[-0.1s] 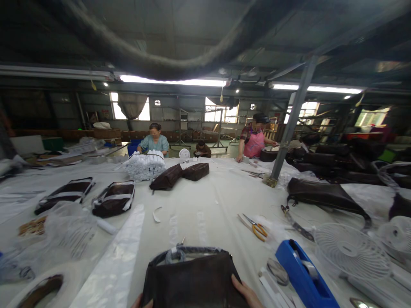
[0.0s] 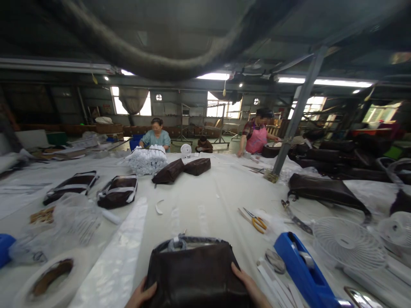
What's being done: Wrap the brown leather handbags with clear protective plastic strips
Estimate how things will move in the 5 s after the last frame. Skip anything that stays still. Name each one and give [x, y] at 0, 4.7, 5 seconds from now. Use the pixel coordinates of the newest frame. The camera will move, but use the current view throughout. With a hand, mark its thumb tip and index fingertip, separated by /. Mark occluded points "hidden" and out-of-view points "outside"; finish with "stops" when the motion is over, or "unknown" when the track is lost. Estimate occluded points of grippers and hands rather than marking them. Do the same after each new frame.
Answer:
brown leather handbag: [191, 275] [196, 269] [192, 277]
left hand: [158, 276]/[163, 265] outside/[175, 288] outside/[184, 293]

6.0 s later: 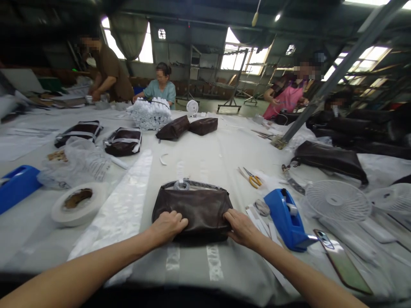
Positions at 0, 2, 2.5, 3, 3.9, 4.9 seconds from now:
brown leather handbag: [192, 212] [180, 188] [188, 195] [196, 202] [193, 209] [195, 207]
left hand: [176, 225]/[181, 226] [134, 224]/[144, 219] unknown

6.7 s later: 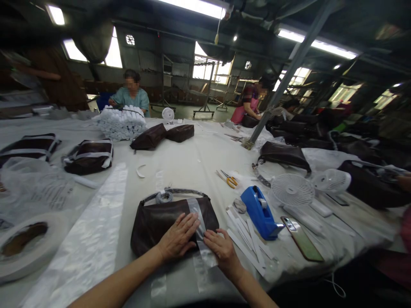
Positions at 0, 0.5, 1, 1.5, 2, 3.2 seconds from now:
clear plastic strip: [200, 229] [199, 220] stops
left hand: [193, 240]/[199, 223] [192, 239]/[202, 228] [192, 240]/[198, 234] [193, 241]/[200, 231] [201, 245]/[201, 227] [195, 237]/[202, 227]
right hand: [212, 243]/[201, 240] [203, 214]/[197, 200] [190, 215]/[185, 202] [201, 243]/[195, 221] [201, 247]/[198, 222] [207, 279]/[204, 271]

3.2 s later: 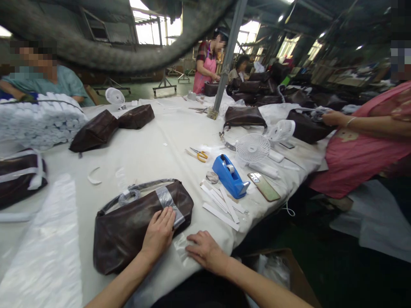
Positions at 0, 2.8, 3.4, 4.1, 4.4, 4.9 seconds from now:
brown leather handbag: [141, 224] [151, 225] [148, 221] stops
clear plastic strip: [170, 205] [175, 212] [171, 212] stops
white rolled padding tube: hidden [205, 233] [160, 233] [165, 232] [169, 228] [184, 220]
left hand: [171, 224]/[176, 212] [180, 222]/[174, 216] [172, 228]/[170, 205] [152, 254]/[171, 215] [156, 241]/[171, 215] [164, 233]/[172, 216]
right hand: [190, 257]/[187, 250] [207, 243]/[205, 238] [150, 250]/[153, 244] [150, 249]/[151, 245] [152, 244]/[152, 240] [167, 243]/[170, 242]

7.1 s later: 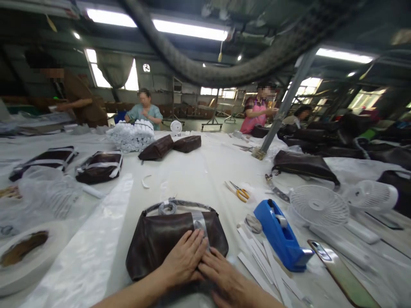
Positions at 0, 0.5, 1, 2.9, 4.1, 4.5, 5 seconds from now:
brown leather handbag: [177, 241] [183, 220] [173, 242] [182, 239] [179, 245] [178, 245] [179, 241]
clear plastic strip: [200, 227] [197, 218] [200, 231] [201, 226] [202, 232] stops
right hand: [213, 293]/[195, 268] [202, 223]/[196, 213] [222, 246]/[210, 233] unknown

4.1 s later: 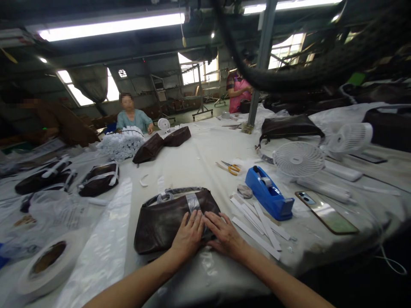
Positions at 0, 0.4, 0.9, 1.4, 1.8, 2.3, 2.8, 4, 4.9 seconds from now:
left hand: [207, 238]/[204, 216] [205, 237]/[205, 216] [204, 238]/[205, 215] [203, 237]/[204, 215] [201, 231]/[204, 217] [201, 230]/[203, 216] [197, 228]/[201, 219] [193, 217]/[194, 205] [204, 240]/[207, 225]
right hand: [210, 241]/[202, 223] [206, 262]/[206, 267] [213, 263]/[199, 255] [214, 258]/[203, 260] [213, 248]/[202, 252] [207, 224]/[200, 230] [207, 219]/[200, 224] [199, 213]/[198, 217] [202, 210]/[201, 207]

